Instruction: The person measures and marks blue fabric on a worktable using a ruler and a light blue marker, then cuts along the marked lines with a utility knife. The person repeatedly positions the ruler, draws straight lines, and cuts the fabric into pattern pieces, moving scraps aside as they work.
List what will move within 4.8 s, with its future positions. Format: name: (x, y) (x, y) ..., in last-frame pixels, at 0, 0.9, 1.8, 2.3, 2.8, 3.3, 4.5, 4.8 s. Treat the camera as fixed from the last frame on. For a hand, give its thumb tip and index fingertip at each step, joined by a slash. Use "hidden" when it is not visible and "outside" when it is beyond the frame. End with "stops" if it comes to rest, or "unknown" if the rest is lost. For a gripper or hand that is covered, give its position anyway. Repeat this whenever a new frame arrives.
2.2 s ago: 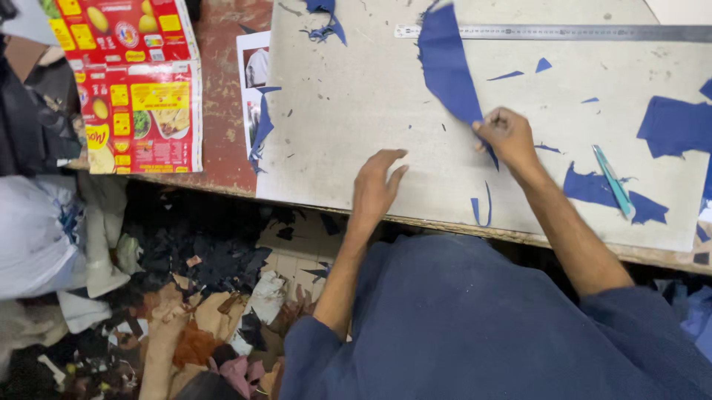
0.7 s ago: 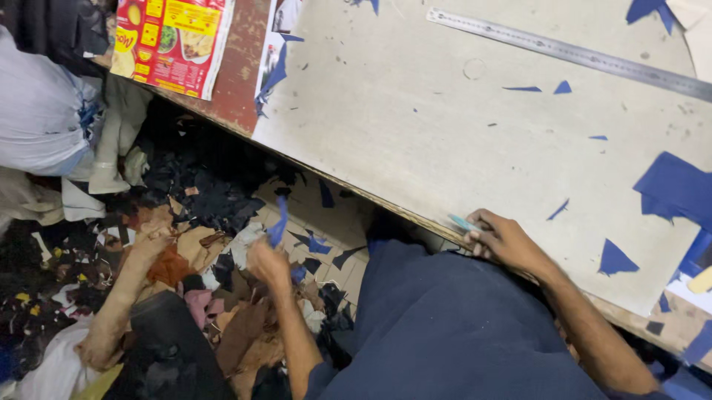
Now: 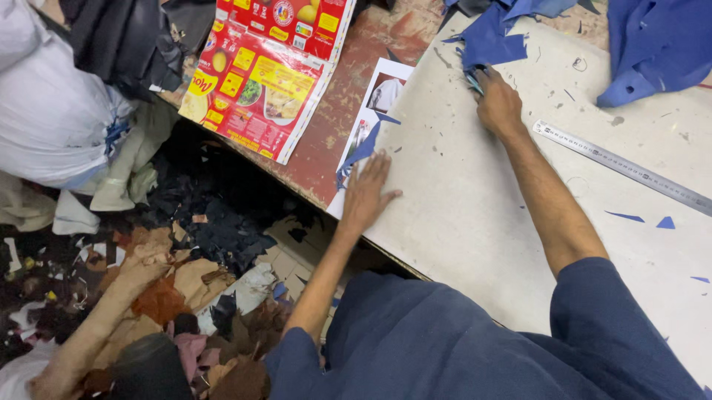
teal utility knife: (475, 82) (558, 308) (529, 252) (560, 287) (491, 245) (466, 219) (556, 238) (597, 201)
narrow blue fabric scrap: (363, 150) (318, 115) stops
jagged blue fabric piece: (489, 39) (487, 223) stops
left hand: (394, 189)/(381, 155) (446, 206)/(460, 193) (463, 213)/(460, 160) (454, 237)/(461, 160) (439, 208)/(447, 146) (440, 211)/(450, 149) (481, 291)/(503, 249) (480, 255)/(484, 214)
right hand: (485, 96)/(474, 73) (545, 311)/(531, 299) (502, 224)/(504, 219) (538, 272)/(533, 257) (465, 220)/(470, 217) (439, 203)/(438, 196) (527, 257)/(517, 249) (549, 203)/(543, 196)

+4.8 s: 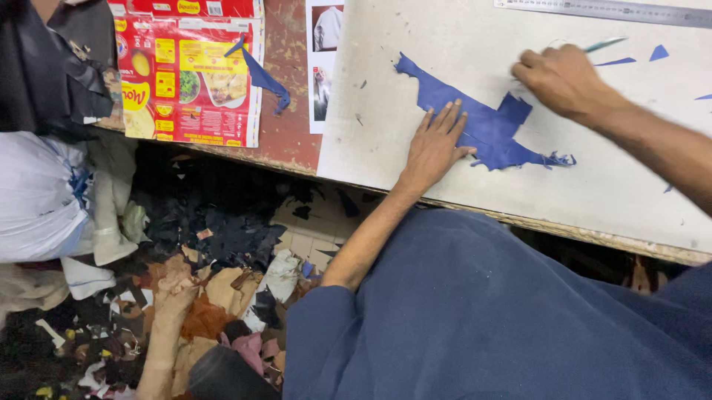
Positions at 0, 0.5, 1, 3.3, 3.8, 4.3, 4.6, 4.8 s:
teal utility knife: (578, 52) (536, 61) (608, 111) hidden (676, 144) (606, 154) (547, 169) (623, 139)
jagged blue fabric piece: (476, 120) (460, 111) (618, 91) hidden hidden hidden hidden hidden
long curved blue fabric piece: hidden hidden hidden outside (533, 119) (510, 121) (520, 120) (551, 117)
bunch of blue fabric trimmings: hidden hidden (514, 158) hidden outside stops
left hand: (477, 157)/(468, 115) (462, 153)/(462, 130) (448, 150)/(449, 145) outside (538, 190)/(527, 170) (468, 112)/(440, 83) (492, 81)/(482, 54) (494, 61)/(481, 46)
right hand: (530, 77)/(521, 72) (491, 64)/(492, 58) (598, 97)/(597, 103) unknown

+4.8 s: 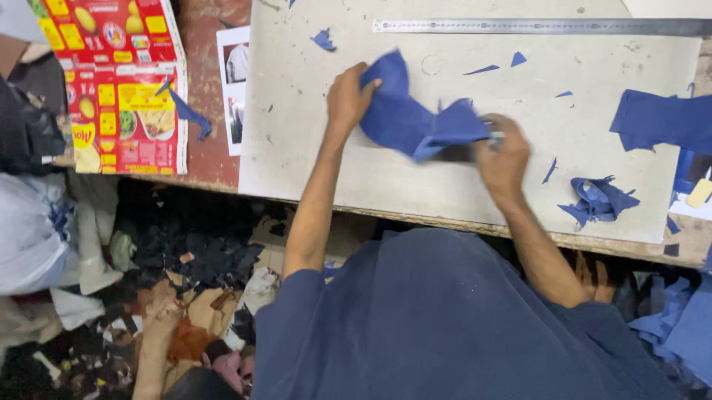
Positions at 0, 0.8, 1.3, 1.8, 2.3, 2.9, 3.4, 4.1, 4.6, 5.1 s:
teal utility knife: (495, 137) (532, 92) (607, 120) (496, 180) (463, 210) (456, 206) (464, 107) (483, 65) (444, 86) (429, 72)
long curved blue fabric piece: (423, 124) (409, 120) (434, 112) (436, 167) (432, 164) stops
left hand: (382, 80)/(370, 69) (347, 137)/(337, 121) (340, 85)/(333, 54) (363, 131)/(355, 105) (377, 94)/(374, 77) (400, 71)/(398, 64) (439, 131)/(423, 90) (446, 143)/(440, 101) (417, 77)/(414, 44) (417, 71)/(421, 30)
right hand: (478, 136)/(484, 121) (512, 84)/(525, 87) (575, 103)/(612, 82) (481, 174)/(498, 162) (444, 200)/(454, 173) (432, 203)/(458, 178) (444, 115)/(454, 85) (475, 81)/(488, 69) (441, 90)/(451, 94) (429, 78)/(438, 73)

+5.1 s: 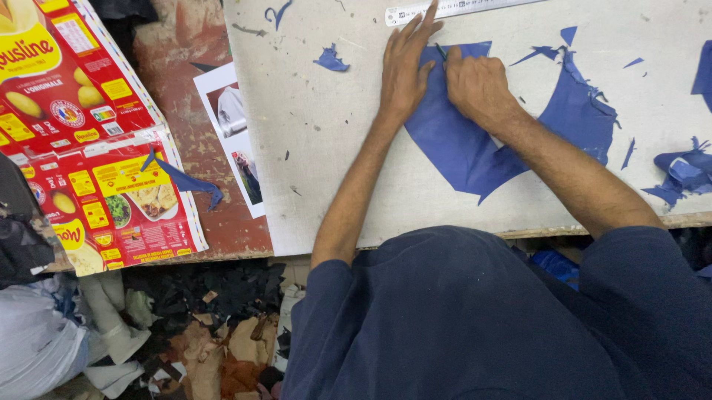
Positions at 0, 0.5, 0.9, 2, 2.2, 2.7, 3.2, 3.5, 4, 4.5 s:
teal utility knife: (447, 59) (447, 54) (468, 98) (405, 68) (405, 74) (470, 177) (522, 142) (514, 140) (603, 81) (453, 27)
left hand: (431, 59)/(433, 12) (434, 40)/(455, 30) (425, 33)/outside (404, 87)/(418, 14) (404, 88)/(411, 16) (402, 87)/(404, 23) (426, 108)/(446, 63) (466, 163)/(446, 111) (467, 163)/(449, 112) (449, 130)/(422, 80)
right hand: (450, 66)/(458, 58) (450, 64)/(464, 58) (479, 108)/(480, 102) (408, 82)/(412, 65) (408, 89)/(414, 67) (473, 184)/(483, 188) (492, 159)/(499, 161) (492, 155)/(495, 154) (571, 104)/(574, 100) (437, 43)/(438, 36)

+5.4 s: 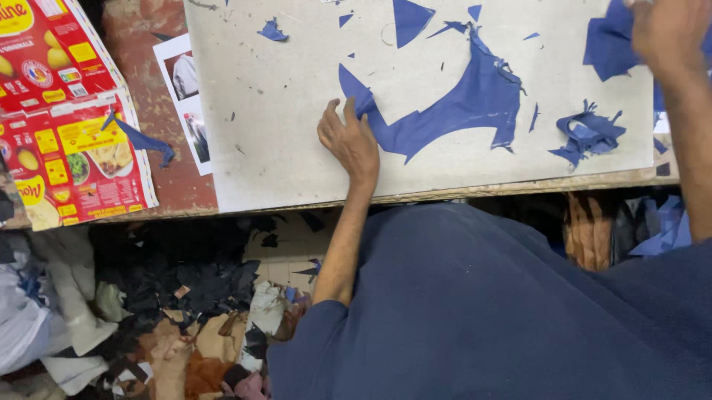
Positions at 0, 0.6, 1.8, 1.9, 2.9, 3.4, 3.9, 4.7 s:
teal utility knife: hidden (517, 63) (478, 105) (531, 84) (493, 68) (530, 134) (450, 102) (453, 98)
long curved blue fabric piece: (428, 124) (468, 119) stops
straight blue fabric panel: (623, 31) (655, 21) (655, 21) (655, 21) (655, 21) (655, 21) hidden hidden
left hand: (369, 118)/(356, 101) (522, 118)/(492, 69) (390, 158)/(382, 129) (390, 159)/(382, 129) (478, 97)/(485, 26) (479, 101)/(487, 33) (400, 164)/(379, 143) (387, 139)/(362, 110)
right hand: (640, 9)/(638, 4) (517, 67)/(515, 63) (462, 119)/(455, 121) (511, 97)/(503, 98) (488, 86)/(493, 78) (525, 147)/(527, 142) (421, 116)/(416, 112) (424, 120)/(414, 115)

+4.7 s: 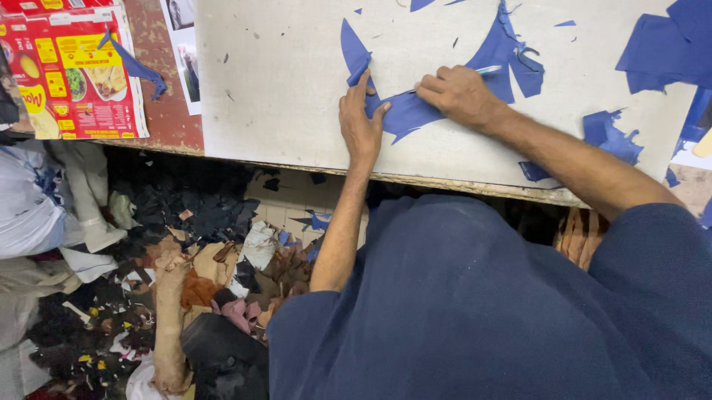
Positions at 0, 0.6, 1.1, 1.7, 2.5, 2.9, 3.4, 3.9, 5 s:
teal utility knife: (469, 76) (595, 60) (549, 80) (500, 100) (610, 47) (637, 51) (637, 51) (637, 51) hidden
long curved blue fabric piece: (417, 109) (417, 109) (417, 109) (452, 102) (643, 47) (642, 53) (642, 53) hidden hidden
bunch of blue fabric trimmings: (610, 136) (610, 136) (610, 136) (610, 136) (633, 183) (488, 164) (289, 251) hidden hidden
left hand: (390, 109)/(367, 72) (379, 100)/(343, 65) (376, 90)/(365, 88) (396, 89)/(390, 82) (569, 188)/(597, 182) (462, 177)/(469, 167) (280, 253)/(263, 249) (284, 18)/outside (279, 31)/(277, 17)
right hand: (432, 95)/(422, 87) (562, 65)/(560, 64) (393, 118)/(396, 113) (489, 108)/(507, 107) (604, 74)/(633, 34) (469, 62)/outside (350, 236)/(308, 227) (342, 148)/(311, 119) outside

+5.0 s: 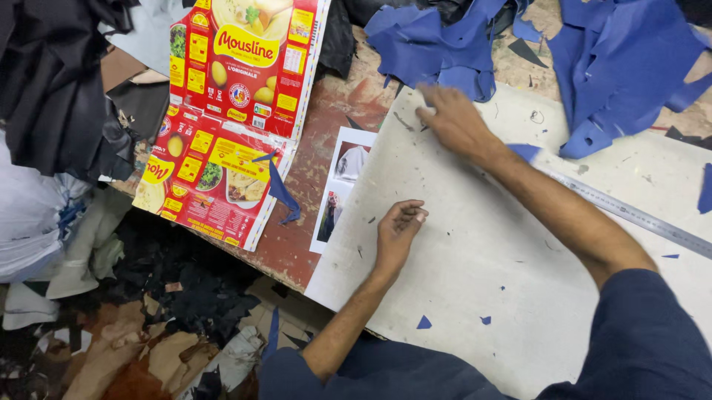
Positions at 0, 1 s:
crumpled blue fabric remnant: (428, 53) (359, 246)
left hand: (425, 220)/(426, 208) (358, 250)/(341, 237)
right hand: (433, 118)/(422, 109) (425, 251)/(401, 235)

